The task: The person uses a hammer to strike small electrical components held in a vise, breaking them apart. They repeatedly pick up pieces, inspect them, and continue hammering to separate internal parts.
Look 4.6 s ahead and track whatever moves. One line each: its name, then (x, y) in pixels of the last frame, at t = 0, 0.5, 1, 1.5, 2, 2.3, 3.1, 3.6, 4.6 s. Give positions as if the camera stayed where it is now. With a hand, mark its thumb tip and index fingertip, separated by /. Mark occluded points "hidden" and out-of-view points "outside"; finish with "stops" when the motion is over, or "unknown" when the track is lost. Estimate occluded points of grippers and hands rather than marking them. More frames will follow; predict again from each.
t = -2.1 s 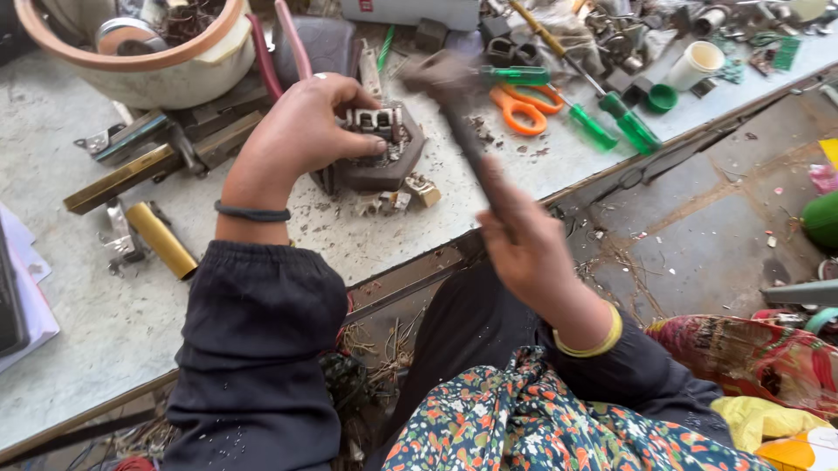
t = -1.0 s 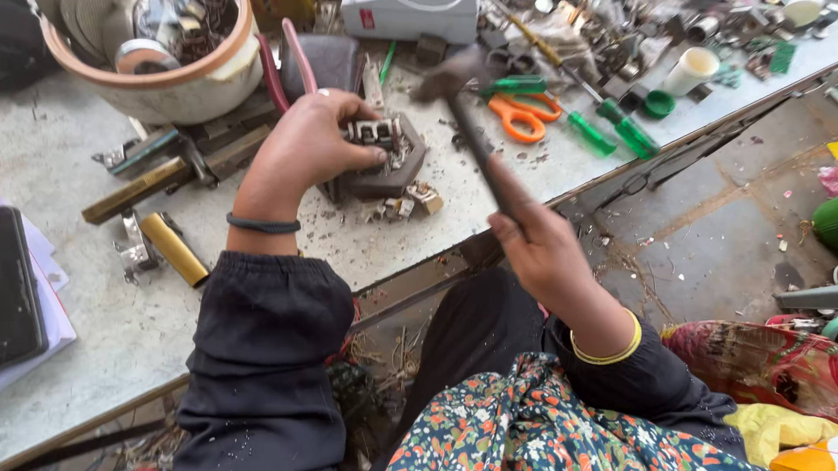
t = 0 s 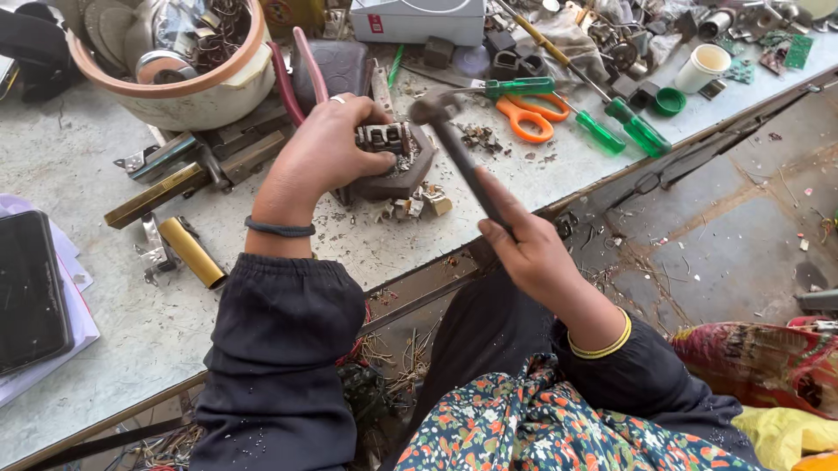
claw hammer: (460, 158) (502, 146) (505, 145) (531, 78) (540, 106) stops
black and beige electrical switch component: (382, 136) (382, 134) (381, 113) (383, 86) (407, 88) (395, 100) (400, 106) (396, 100) (379, 101)
left hand: (389, 161)/(383, 126) (385, 161)/(383, 119) (398, 130)/(390, 84) (368, 69)/(375, 65) (396, 85)/(400, 67) (375, 69)/(402, 70) (377, 75)/(403, 68) (411, 97)/(399, 60) (364, 84)/(364, 60)
right hand: (483, 225)/(486, 170) (505, 207)/(517, 153) (507, 208)/(518, 153) (550, 132)/(558, 77) (446, 104)/(449, 79) (416, 106)/(418, 105) (424, 106)/(423, 105) (427, 110)/(426, 104) (421, 137)/(426, 131)

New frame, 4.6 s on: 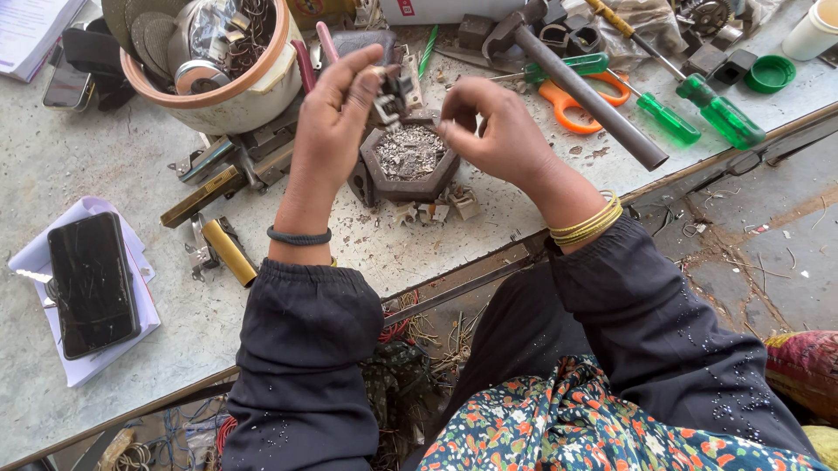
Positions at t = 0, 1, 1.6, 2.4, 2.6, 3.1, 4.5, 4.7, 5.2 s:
black and beige electrical switch component: (394, 94) (399, 124) (398, 126) (391, 126) (405, 132) (398, 129) (409, 124) (405, 120) (408, 111)
left hand: (375, 79)/(378, 49) (428, 133)/(429, 104) (432, 130)/(429, 117) (429, 121)/(417, 118) (406, 96)/(399, 90) (395, 105)/(386, 91) (420, 146)/(411, 98) (405, 121)/(408, 85) (434, 137)/(412, 76)
right hand: (443, 129)/(449, 122) (450, 123)/(450, 103) (448, 123)/(443, 108) (440, 139)/(446, 123) (446, 145)/(448, 138) (473, 89)/(473, 84) (511, 160)/(512, 155) stops

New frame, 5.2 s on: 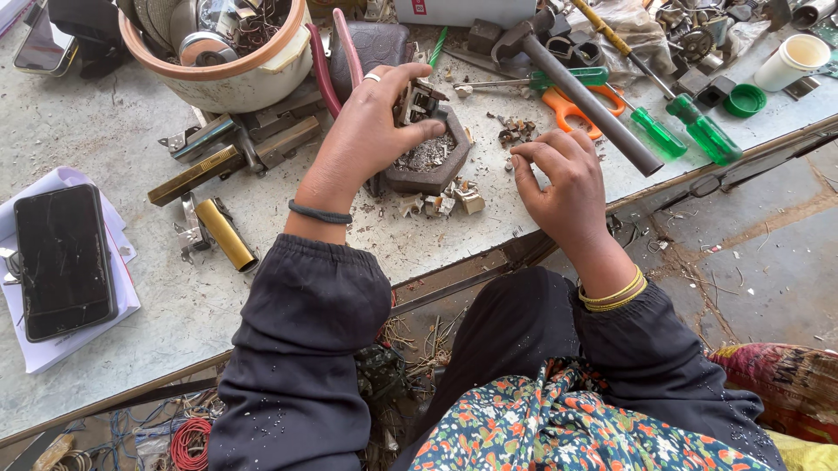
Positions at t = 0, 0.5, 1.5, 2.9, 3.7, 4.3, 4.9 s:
black and beige electrical switch component: (420, 103) (443, 127) (477, 130) (482, 124) (468, 119) (472, 121) (478, 120)
left hand: (444, 130)/(427, 69) (457, 144)/(464, 88) (462, 107)/(484, 108) (487, 138)/(490, 114) (476, 131)/(477, 103) (479, 120)/(474, 102) (483, 150)/(482, 75)
right hand: (518, 159)/(518, 154) (469, 149)/(473, 127) (487, 149)/(509, 100) (506, 133)/(509, 110) (487, 149)/(502, 100) (487, 146)/(500, 108) (484, 147)/(504, 98)

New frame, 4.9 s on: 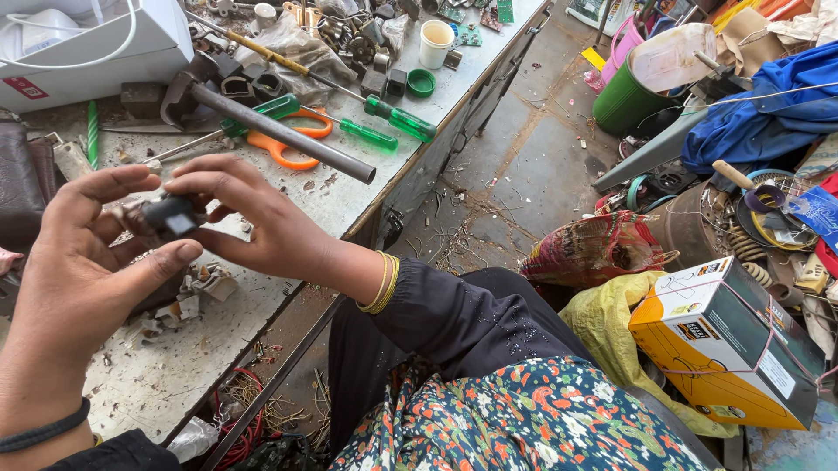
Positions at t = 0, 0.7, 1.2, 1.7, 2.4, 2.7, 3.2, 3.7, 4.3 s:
black and beige electrical switch component: (160, 220) (156, 202) (57, 181) (99, 188) (129, 193) (138, 199) (153, 204) stops
left hand: (185, 248)/(134, 174) (157, 225)/(132, 170) (5, 180)/(22, 142) (89, 194)/(55, 148) (126, 204)/(97, 159) (142, 206)/(109, 157) (163, 219)/(132, 170) (173, 221)/(140, 169) (167, 216)/(135, 167)
right hand: (192, 240)/(174, 188) (197, 240)/(189, 188) (196, 231)/(188, 192) (194, 236)/(180, 194) (195, 237)/(182, 197) (193, 239)/(181, 198) (193, 236)/(188, 202) stops

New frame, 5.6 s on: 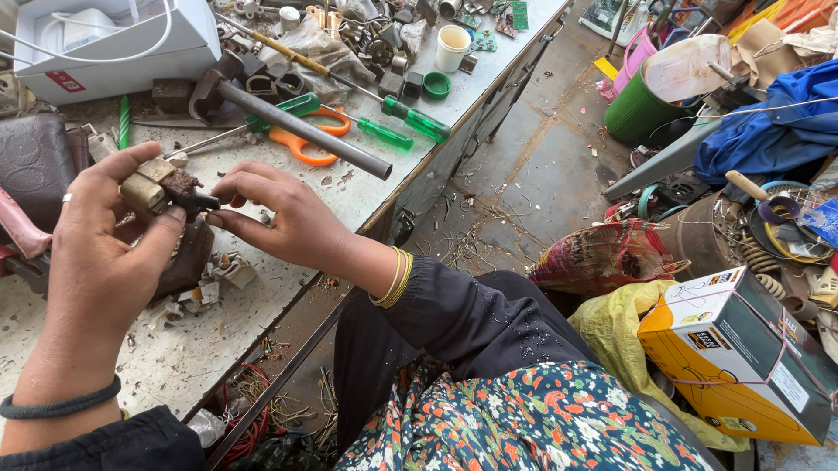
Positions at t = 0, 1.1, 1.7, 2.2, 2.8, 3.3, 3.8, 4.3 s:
claw hammer: (284, 120) (284, 120) (284, 120) (284, 120) (284, 120) (284, 120) (284, 120) (264, 133)
black and beige electrical switch component: (168, 191) (175, 203) (176, 204) (175, 202) (171, 200) (161, 198) (102, 214) (82, 228)
left hand: (179, 212)/(153, 150) (187, 221)/(176, 163) (192, 225)/(180, 165) (205, 225)/(179, 165) (197, 219)/(172, 163) (191, 215)/(161, 155) (136, 225)/(99, 164) (110, 242)/(99, 187)
right hand: (214, 224)/(212, 199) (212, 225)/(216, 205) (215, 225)/(223, 207) (217, 219)/(221, 201) (218, 218)/(219, 200) (222, 214)/(219, 194) (237, 216)/(226, 197) (316, 159)/(294, 119)

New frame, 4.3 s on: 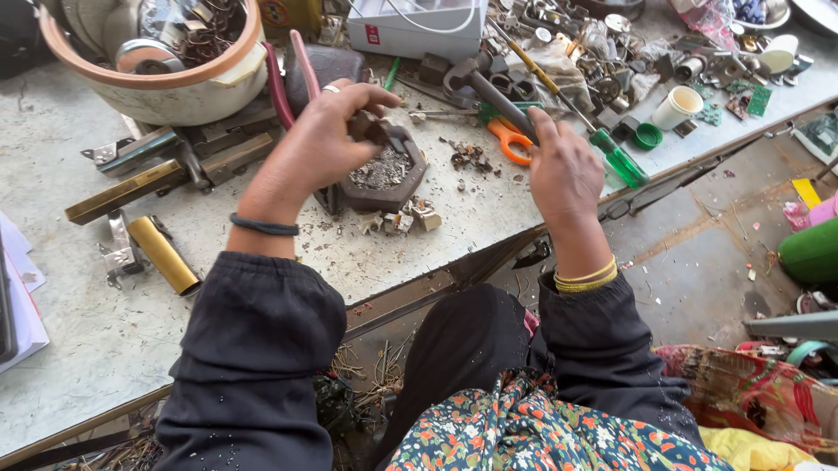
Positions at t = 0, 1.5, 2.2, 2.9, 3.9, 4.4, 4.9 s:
claw hammer: (508, 111) (486, 148) (488, 222) (502, 239) stops
black and beige electrical switch component: (371, 128) (396, 136) (393, 133) (390, 140) (386, 126) (387, 125) (380, 137)
left hand: (379, 146)/(397, 104) (391, 173)/(390, 108) (400, 171)/(397, 90) (377, 165)/(403, 109) (403, 135)/(394, 103) (400, 130)/(384, 107) (406, 135)/(395, 103)
right hand: (532, 149)/(537, 109) (498, 226)/(521, 171) (495, 267)/(503, 219) (499, 277)/(511, 230) stops

